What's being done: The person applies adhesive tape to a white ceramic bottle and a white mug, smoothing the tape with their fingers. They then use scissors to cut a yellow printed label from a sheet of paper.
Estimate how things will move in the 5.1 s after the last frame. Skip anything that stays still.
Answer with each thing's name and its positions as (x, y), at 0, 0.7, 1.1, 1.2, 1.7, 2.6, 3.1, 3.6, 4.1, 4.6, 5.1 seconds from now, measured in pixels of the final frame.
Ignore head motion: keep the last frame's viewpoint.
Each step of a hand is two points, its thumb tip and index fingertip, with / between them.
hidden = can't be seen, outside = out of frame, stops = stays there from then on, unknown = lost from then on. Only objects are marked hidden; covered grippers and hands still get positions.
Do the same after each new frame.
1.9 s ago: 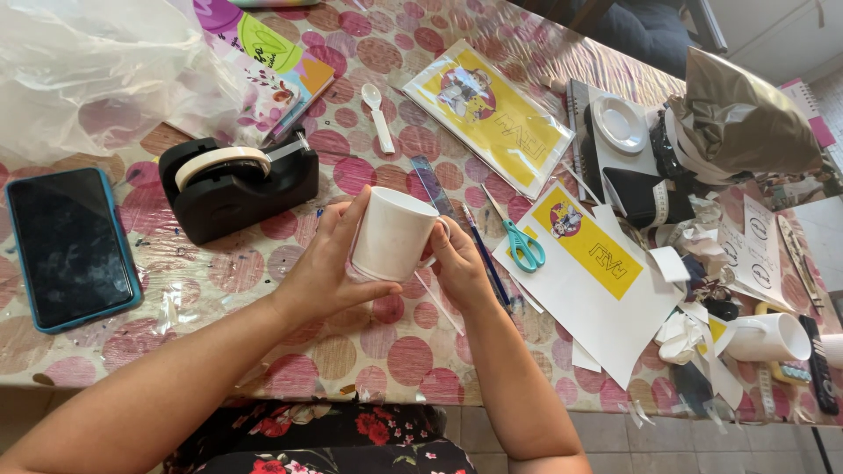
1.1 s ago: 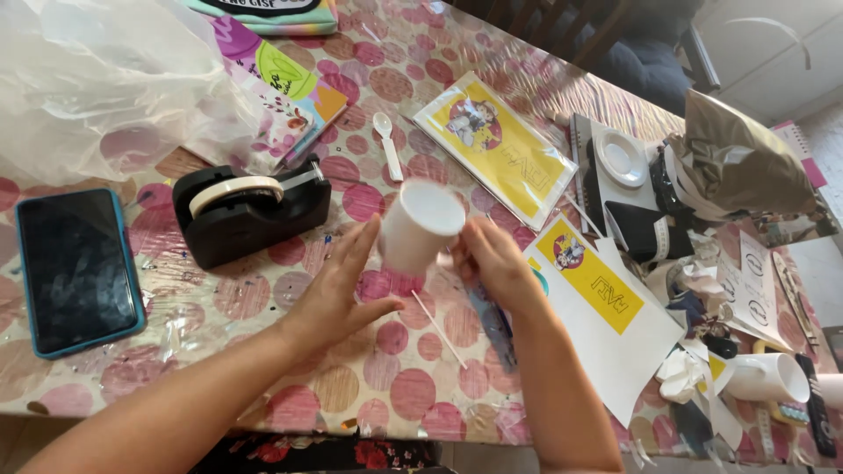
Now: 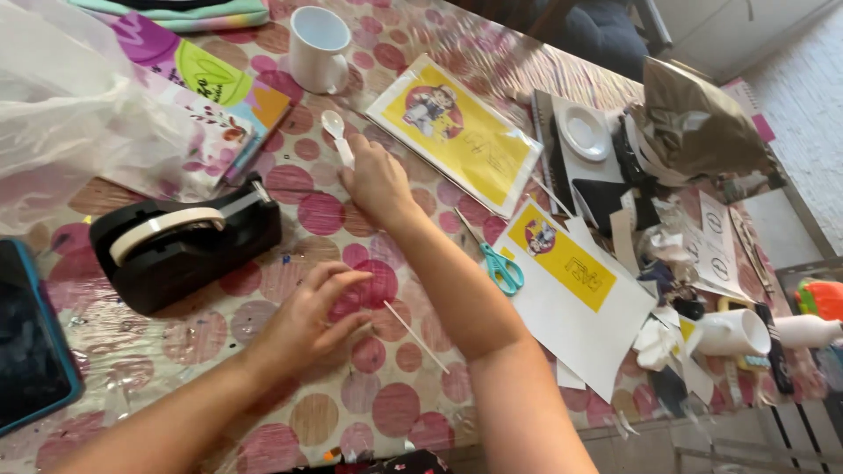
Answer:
white plastic spoon: (340, 138) (340, 152) (332, 157) (332, 175) (329, 183) (343, 213) (349, 213) (348, 216) (315, 205) (349, 219) (362, 224)
small narrow yellow paper strip: hidden hidden hidden hidden hidden (377, 238) (387, 244) (398, 261) (360, 273) (383, 243) (375, 252)
left hand: (367, 319)/(369, 276) (357, 303)/(357, 266) (350, 299)/(349, 266) (351, 299)/(349, 260) (347, 241)/(332, 217) (347, 233)/(340, 207) (353, 234)/(344, 208) (352, 237)/(342, 208) (320, 219)/(309, 195) (354, 247)/(367, 236) (371, 262)/(372, 258)
right hand: (339, 174)/(350, 145) (354, 170)/(353, 164) (351, 183)/(349, 177) (353, 194)/(349, 184) (345, 209)/(345, 205) (381, 236)/(380, 230) (391, 263)/(382, 255) (416, 270)/(405, 249) (371, 292)/(370, 291) (393, 260)/(393, 263) (382, 255)/(397, 261)

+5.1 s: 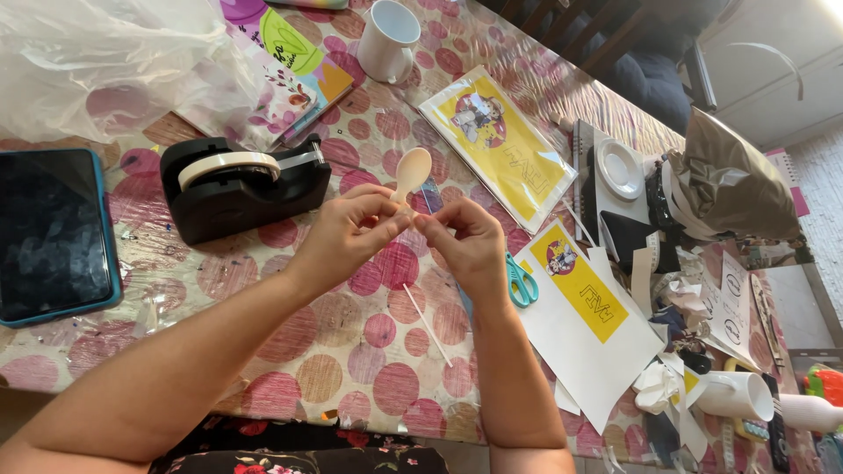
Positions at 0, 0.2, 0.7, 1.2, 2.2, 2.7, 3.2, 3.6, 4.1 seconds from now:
white plastic spoon: (406, 184) (409, 186) (405, 183) (413, 194) (402, 191) (417, 201) (364, 178) (371, 175) (362, 189)
small narrow yellow paper strip: (410, 215) (414, 218) (409, 213) (409, 220) (408, 223) (417, 223) (708, 383) hidden hidden
white paper sheet with yellow print: (586, 319) (586, 319) (586, 319) (586, 319) (586, 319) (586, 319) (586, 319) (592, 312) (623, 311)
left hand: (405, 222)/(406, 220) (406, 221)/(403, 222) (404, 218)/(405, 217) (409, 240)/(408, 236) (398, 212)/(395, 220) (409, 234)/(412, 228) (352, 200)/(365, 198) (373, 215)/(384, 190) (395, 232)/(407, 207)
right hand: (416, 220)/(428, 228) (424, 219)/(448, 214) (421, 220)/(431, 180) (415, 215)/(420, 204) (430, 214)/(427, 205) (433, 233)/(439, 216) (677, 399)/(683, 401) (624, 376)/(634, 383) (686, 359)/(692, 362)

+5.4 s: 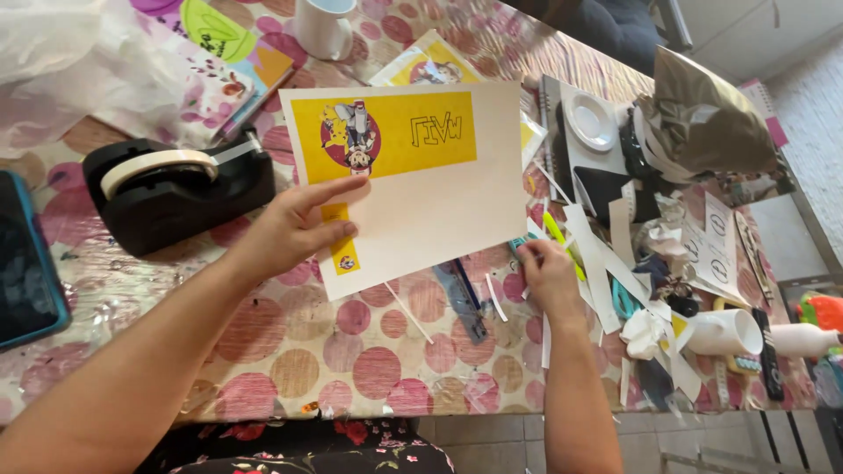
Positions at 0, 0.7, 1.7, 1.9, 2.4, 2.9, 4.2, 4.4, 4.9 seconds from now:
white paper sheet with yellow print: (411, 178) (384, 147) (427, 203) (412, 213) (413, 230) (417, 240) (421, 262) (426, 263) (435, 281)
teal-handled scissors: (522, 246) (538, 290) (422, 348) (420, 345) (420, 343) (423, 342) (438, 294) (433, 295) (489, 226)
small yellow printed label: (341, 240) (337, 224) (373, 266) (374, 266) (386, 288) (389, 299) (354, 320) (356, 319) (353, 325)
left hand: (355, 232)/(368, 181) (346, 226)/(344, 160) (377, 273)/(389, 202) (378, 276)/(389, 205) (387, 298)/(406, 227) (389, 282)/(402, 228) (364, 298)/(395, 230) (366, 297)/(395, 229) (366, 310)/(406, 239)
right hand: (520, 253)/(527, 246) (531, 320)/(531, 312) (419, 383)/(421, 393) (416, 379)/(418, 392) (410, 371)/(412, 380) (414, 366)/(417, 380) (457, 320)/(468, 313) (449, 323)/(463, 316) (457, 256)/(476, 198)

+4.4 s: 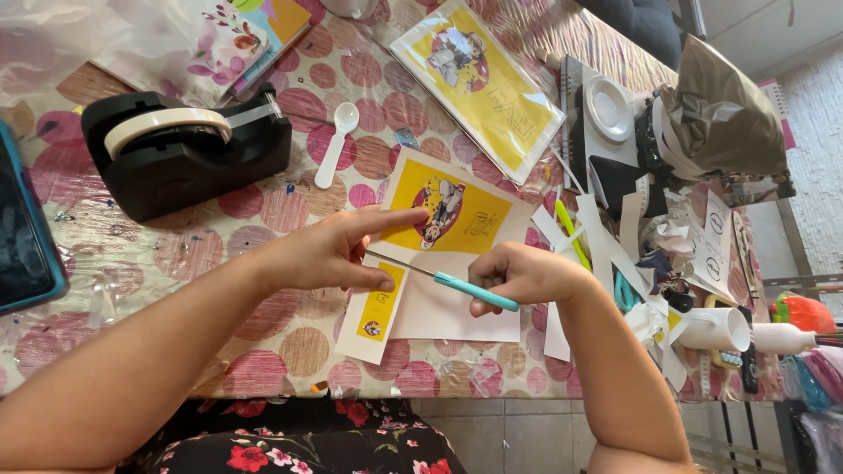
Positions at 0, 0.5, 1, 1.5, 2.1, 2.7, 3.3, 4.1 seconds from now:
white paper sheet with yellow print: (450, 250) (453, 269) (514, 192) (572, 206) stops
teal-handled scissors: (450, 282) (517, 215) (580, 144) (513, 188) (447, 214) (398, 242) stops
small yellow printed label: (378, 304) (377, 311) (373, 258) (392, 220) (354, 184) (345, 180) (354, 184) (352, 185)
left hand: (389, 282)/(423, 213) (389, 296)/(435, 225) (372, 235)/(391, 182) (377, 206)/(371, 158) (368, 190)/(359, 181) (358, 191)/(351, 191) (364, 200)/(360, 200) (365, 199)/(359, 200)
right hand: (469, 312)/(481, 306) (482, 244)/(506, 186) (571, 162)/(591, 140) (493, 197)/(510, 176) (417, 236)/(417, 214) (376, 280)/(374, 279) (382, 284)/(375, 284) (380, 279)/(380, 288)

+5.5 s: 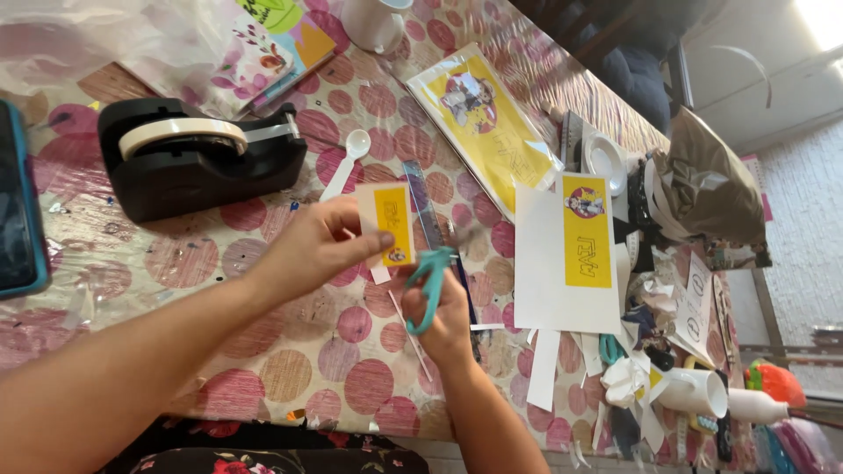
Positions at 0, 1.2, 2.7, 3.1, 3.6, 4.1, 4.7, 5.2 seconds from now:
teal-handled scissors: (433, 273) (394, 284) (395, 280) (396, 279) (399, 283) (429, 265) (495, 270) (421, 266)
small yellow printed label: (390, 225) (371, 202) (371, 203) (375, 215) (383, 226) (381, 232) (398, 264) (358, 209)
left hand: (390, 243)/(383, 243) (373, 221)/(375, 219) (371, 225)/(376, 224) (375, 233)/(375, 236) (381, 242)/(382, 246) (379, 253)/(379, 254) (402, 276)/(399, 269) (374, 220)/(361, 220)
right hand: (400, 290)/(400, 269) (373, 322)/(368, 324) (371, 318)/(378, 326) (372, 314)/(381, 326) (374, 310)/(381, 323) (402, 291)/(388, 296) (424, 265)/(465, 241) (404, 295)/(383, 287)

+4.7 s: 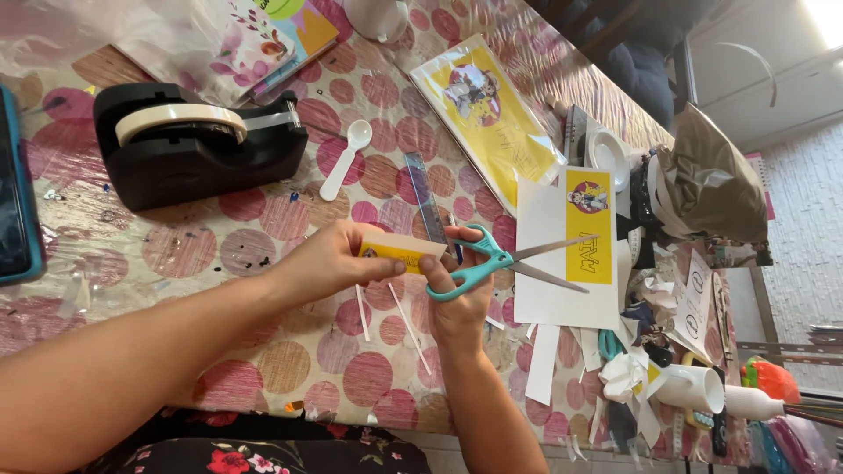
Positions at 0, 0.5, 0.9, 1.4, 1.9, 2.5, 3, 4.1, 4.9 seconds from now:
teal-handled scissors: (497, 262) (422, 258) (403, 267) (404, 270) (403, 270) (481, 265) (403, 269) (385, 276) (389, 276)
small yellow printed label: (399, 255) (358, 199) (361, 207) (364, 210) (362, 212) (386, 256) (362, 177) (361, 199) (368, 213)
left hand: (403, 268)/(400, 261) (375, 210)/(362, 210) (379, 212)/(370, 214) (380, 214)/(372, 216) (378, 216)/(370, 218) (388, 265)/(390, 263) (368, 192)/(364, 198) (364, 209)/(370, 211) (372, 222)/(377, 226)
right hand: (425, 257)/(466, 233) (405, 287)/(383, 278) (378, 304)/(370, 305) (379, 308)/(371, 309) (373, 307)/(370, 315) (405, 270)/(438, 241) (382, 305)/(364, 299) (372, 317)/(373, 324) (367, 312)/(375, 325)

